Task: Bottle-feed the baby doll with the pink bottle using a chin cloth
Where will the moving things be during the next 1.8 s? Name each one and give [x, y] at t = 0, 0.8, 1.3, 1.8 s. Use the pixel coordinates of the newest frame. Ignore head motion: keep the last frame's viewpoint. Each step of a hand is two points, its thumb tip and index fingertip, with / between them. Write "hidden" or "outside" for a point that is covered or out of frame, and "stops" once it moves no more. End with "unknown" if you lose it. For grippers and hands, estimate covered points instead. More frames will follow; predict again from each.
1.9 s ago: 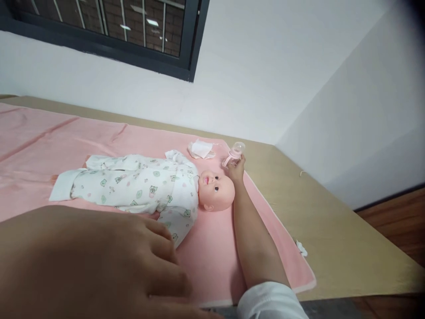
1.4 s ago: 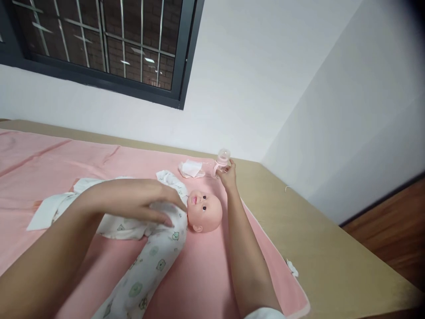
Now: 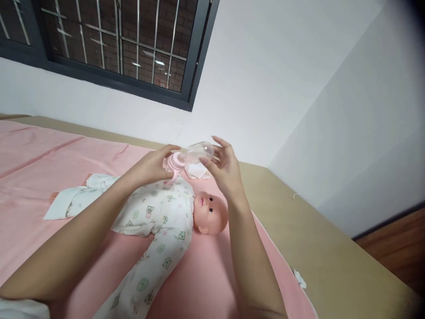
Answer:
pink baby bottle: [173, 163] [131, 158] [127, 160] [127, 161]
clear bottle cap: [201, 152] [220, 187] stops
left hand: [173, 172]/[181, 150] [135, 161]/[130, 150] [133, 166]/[124, 155] [136, 157]/[116, 145]
right hand: [200, 158]/[211, 136] [219, 185]/[222, 176] [222, 180]/[226, 177] [227, 179]/[229, 178]

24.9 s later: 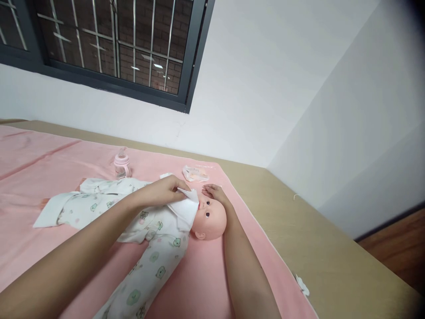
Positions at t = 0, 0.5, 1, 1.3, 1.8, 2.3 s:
white chin cloth: [186, 207] [188, 216] [188, 210] [189, 209] [190, 211] [189, 203]
left hand: [183, 197]/[190, 205] [191, 204]/[182, 206] [190, 198]/[191, 200] [190, 197]/[194, 202] [183, 202]/[200, 205] [181, 192]/[194, 197]

